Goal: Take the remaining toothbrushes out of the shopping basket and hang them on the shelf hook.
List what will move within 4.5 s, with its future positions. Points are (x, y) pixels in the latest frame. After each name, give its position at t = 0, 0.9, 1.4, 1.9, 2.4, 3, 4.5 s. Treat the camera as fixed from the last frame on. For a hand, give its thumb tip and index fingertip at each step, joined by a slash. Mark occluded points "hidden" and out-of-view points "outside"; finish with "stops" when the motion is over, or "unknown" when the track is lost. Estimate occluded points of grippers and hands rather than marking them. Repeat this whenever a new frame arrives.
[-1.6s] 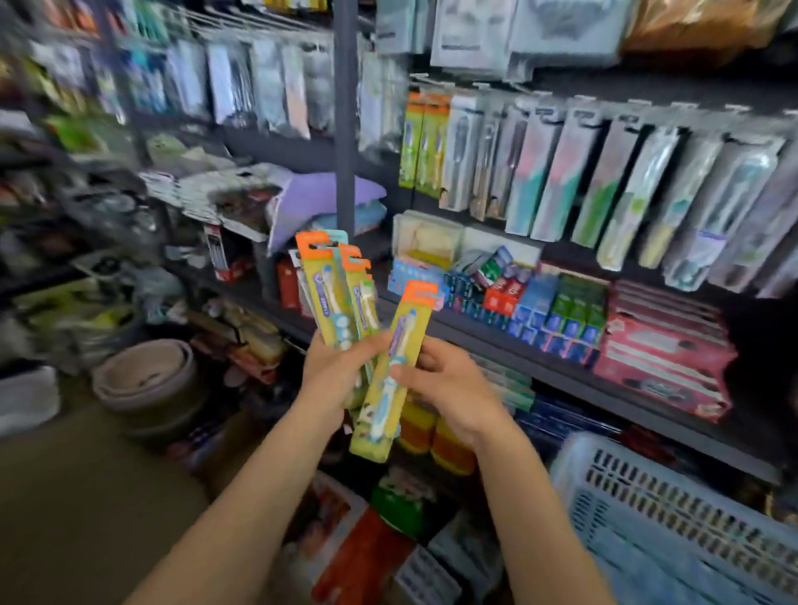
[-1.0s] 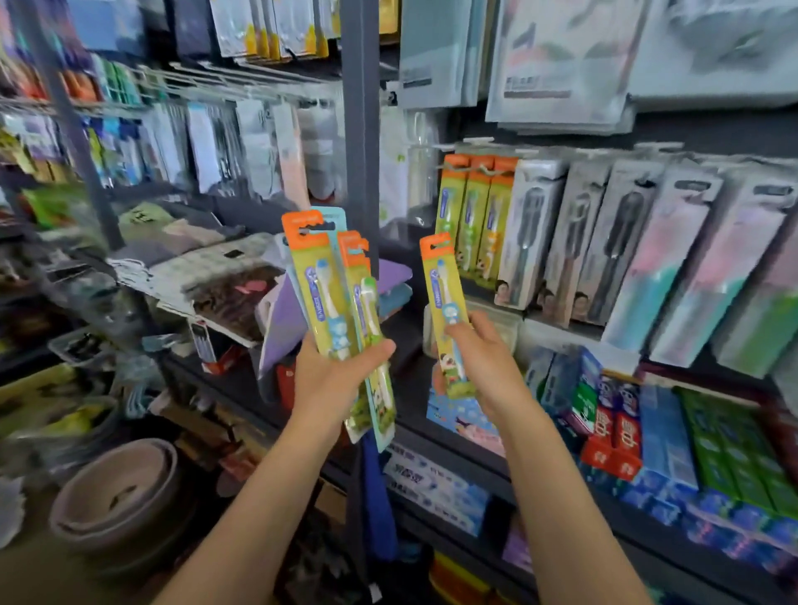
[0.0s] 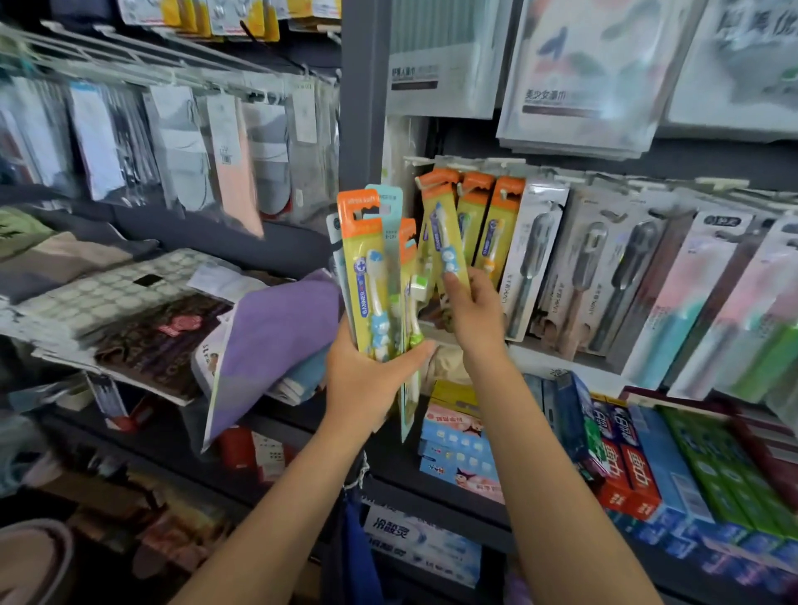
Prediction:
yellow pack with blue toothbrush: (446, 250) (488, 234) stops
yellow pack with green toothbrush: (409, 318) (496, 332) (530, 347) (559, 316) (546, 267) (519, 249) (544, 257)
yellow pack with green toothbrush: hidden hidden (507, 431) (489, 346) (480, 322) (477, 330) (520, 298)
yellow pack with blue toothbrush: (372, 306) (393, 316) (407, 317) (410, 319) (405, 308) (404, 317) (412, 324)
yellow pack with pink toothbrush: (390, 237) (414, 242) (431, 210) (426, 228) (414, 219) (415, 232) (427, 263)
white pink and teal toothbrush pack: (337, 256) (365, 266) hidden hidden hidden hidden hidden
left hand: (426, 346)/(391, 309) (446, 356)/(419, 319) (459, 345)/(443, 318) (456, 338)/(442, 313) (448, 321)/(433, 297) (446, 331)/(434, 307) (452, 341)/(442, 323)
right hand: (452, 272)/(446, 276) (448, 321)/(440, 341) (447, 366)/(446, 347) (481, 326)/(477, 327) (486, 274)/(480, 279) (459, 304)/(450, 338) (496, 305)/(494, 306)

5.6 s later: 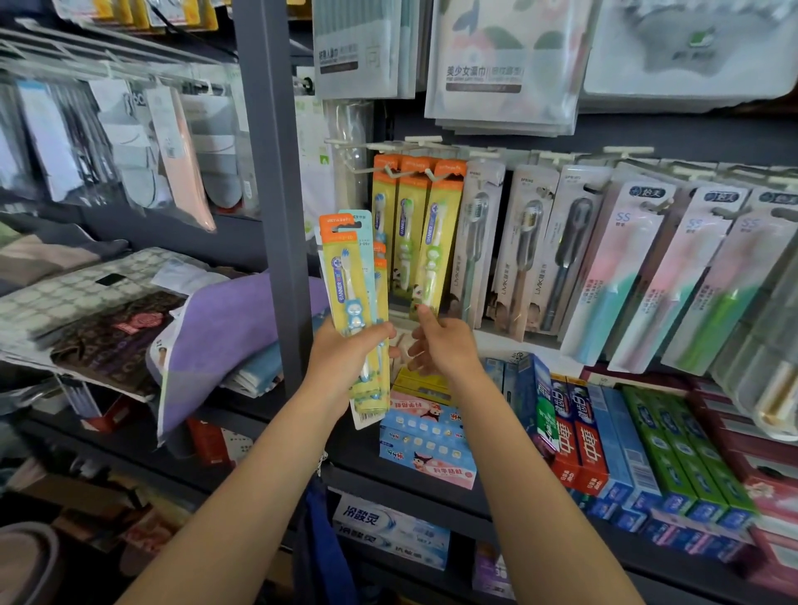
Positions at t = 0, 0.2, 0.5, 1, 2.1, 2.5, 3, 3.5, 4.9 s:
yellow pack with blue toothbrush: (382, 306) (384, 309) (394, 320) (416, 319) (388, 231) (384, 229) (362, 216) stops
yellow pack with blue toothbrush: (353, 312) (353, 313) (361, 308) (350, 320) (334, 289) (339, 299) (345, 300) (375, 272) (393, 228)
yellow pack with pink toothbrush: (367, 250) (369, 253) (380, 257) (378, 289) (350, 266) (357, 272) (356, 275) (357, 304) (364, 293)
white pink and teal toothbrush pack: hidden hidden hidden (366, 419) (368, 382) (365, 391) (375, 391) (336, 326) (342, 329)
left hand: (393, 327)/(384, 310) (390, 319)/(383, 305) (391, 303)/(386, 296) (388, 333)/(387, 320) (366, 295)/(363, 288) (369, 302)/(368, 298) (357, 298)/(363, 291) (361, 318)/(363, 307) (370, 319)/(364, 303)
right hand: (421, 306)/(413, 339) (418, 321)/(416, 353) (382, 346)/(400, 338) (423, 320)/(420, 323) (397, 258)/(391, 270) (383, 299)/(379, 324) (369, 316)/(377, 322) (392, 316)/(394, 321) (400, 318)/(394, 348)

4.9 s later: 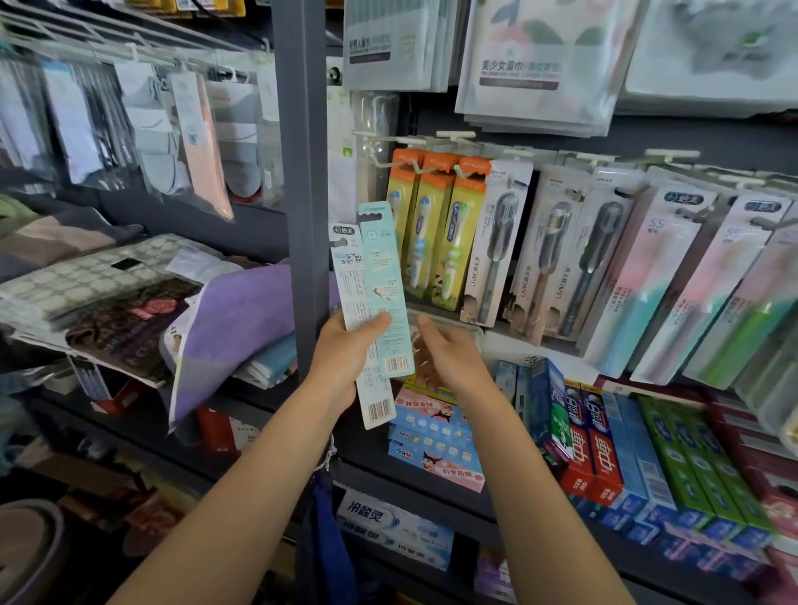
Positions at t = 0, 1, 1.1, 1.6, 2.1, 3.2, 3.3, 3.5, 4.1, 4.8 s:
yellow pack with pink toothbrush: (387, 289) (447, 275) (458, 268) (463, 245) (456, 235) stops
white pink and teal toothbrush pack: (359, 324) (378, 327) (379, 326) (381, 323) (399, 313) (481, 294) (491, 294) (498, 286) (517, 274) (495, 248)
left hand: (388, 316)/(382, 299) (381, 296)/(397, 314) (382, 295)/(399, 313) (383, 312)/(394, 294) (400, 319)/(406, 302) (472, 333)/(480, 315) (483, 331)/(491, 313) (490, 321)/(498, 305) (512, 306)/(520, 287) (473, 302)/(472, 310)
right hand: (418, 316)/(410, 346) (456, 292)/(451, 306) (460, 282)/(459, 290) (454, 279)/(450, 292) (449, 318)/(443, 354) (489, 323)/(479, 320) (501, 321)/(490, 321) (507, 311)/(495, 315) (527, 296)/(516, 299) (483, 313)/(480, 338)

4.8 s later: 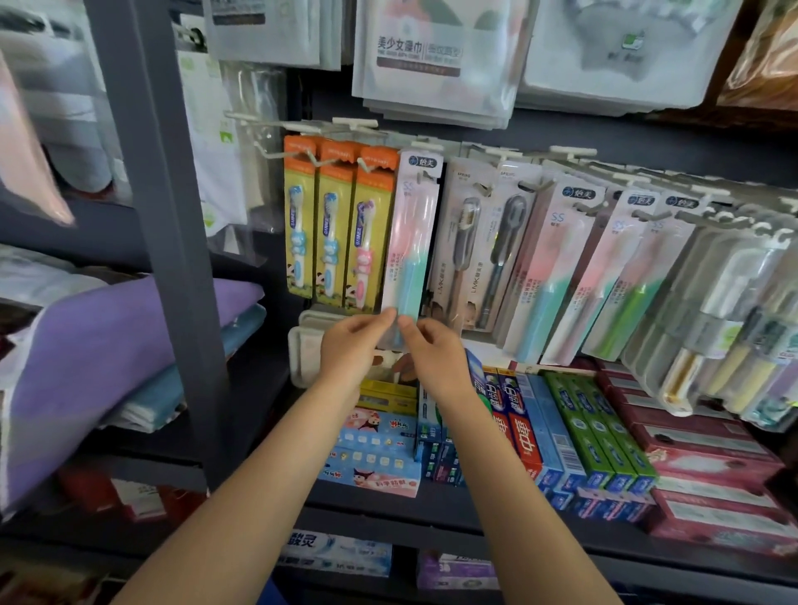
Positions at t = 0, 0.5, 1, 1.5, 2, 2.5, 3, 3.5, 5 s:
left hand: (391, 305)/(391, 314) (373, 352)/(371, 351) outside outside outside outside outside outside outside
right hand: (402, 317)/(402, 342) (412, 368)/(421, 370) outside outside outside outside outside outside outside

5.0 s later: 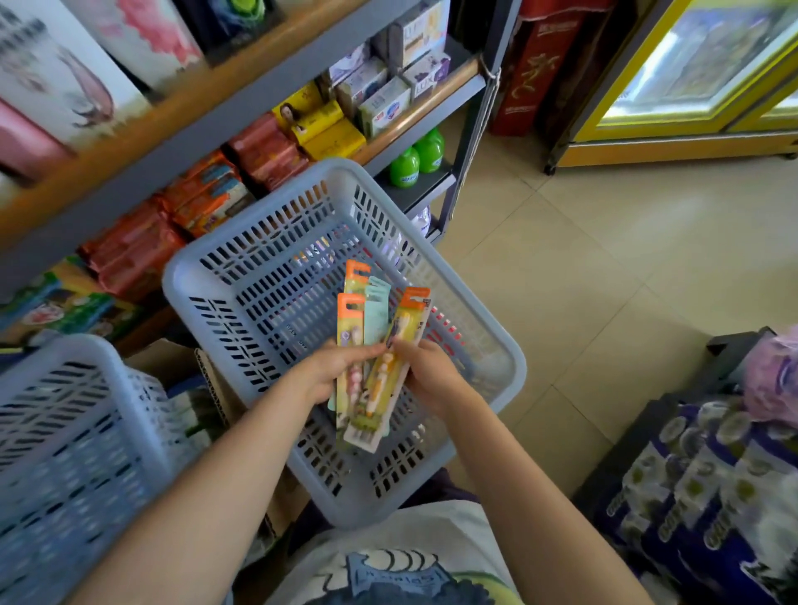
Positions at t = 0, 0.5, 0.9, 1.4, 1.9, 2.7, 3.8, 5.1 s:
white pack with beige toothbrush: (373, 424) (411, 341) (359, 347) hidden hidden hidden hidden hidden
yellow pack with orange toothbrush: (391, 359) (388, 318) (242, 423) hidden hidden hidden hidden hidden
yellow pack with green toothbrush: (375, 324) (360, 282) (266, 256) hidden hidden hidden hidden hidden
bunch of yellow toothbrush packs: (350, 349) (339, 331) (254, 332) hidden hidden hidden hidden hidden
left hand: (389, 355)/(384, 351) (387, 320)/(382, 306) (325, 330)/(306, 291) unknown
right hand: (392, 341)/(381, 344) (384, 308)/(380, 306) (327, 295)/(318, 301) unknown

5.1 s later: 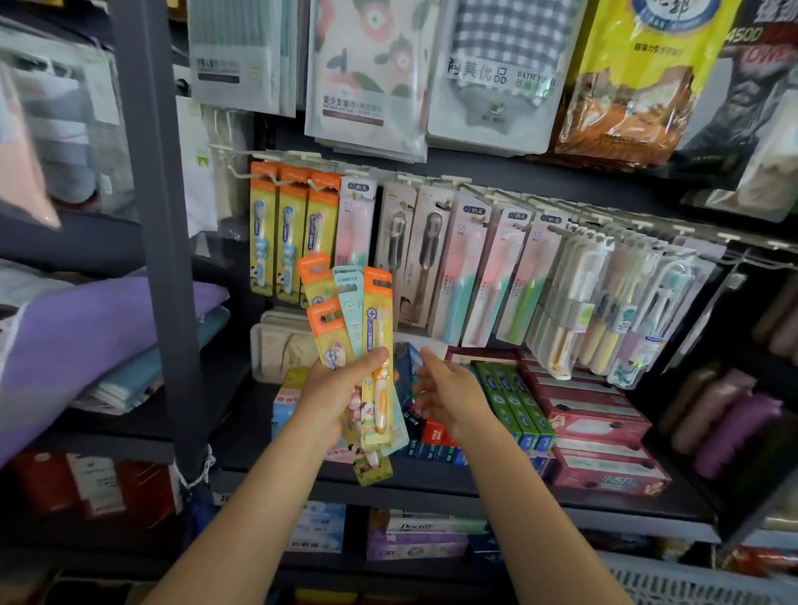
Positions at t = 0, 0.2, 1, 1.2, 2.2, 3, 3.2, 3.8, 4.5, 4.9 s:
yellow pack with orange toothbrush: (377, 358) (446, 390) (634, 475) (434, 389) (266, 231) (207, 188) stops
yellow pack with green toothbrush: (353, 318) (396, 342) (443, 414) (330, 372) (257, 312) (263, 306) (264, 295) (276, 267) (295, 264) (258, 272)
bunch of yellow toothbrush packs: (339, 368) (377, 385) (401, 420) (284, 378) (218, 318) (221, 309) (218, 295) (199, 270) (148, 258) (142, 258)
left hand: (388, 356)/(380, 344) (433, 373)/(422, 356) (453, 402)/(447, 383) (334, 359)/(329, 339) (258, 298)/(261, 289) (263, 302)/(274, 289) (264, 294)/(272, 279) (249, 263)/(258, 248) (192, 261)/(189, 272) (196, 263)/(192, 273)
right hand: (419, 348)/(414, 376) (416, 397)/(431, 397) (536, 449)/(528, 442) (435, 398)/(429, 397) (318, 300)/(315, 325) (265, 339)/(275, 340) (252, 332)/(268, 327) (298, 310)/(300, 317) (297, 299)/(295, 297) (270, 301)/(266, 295)

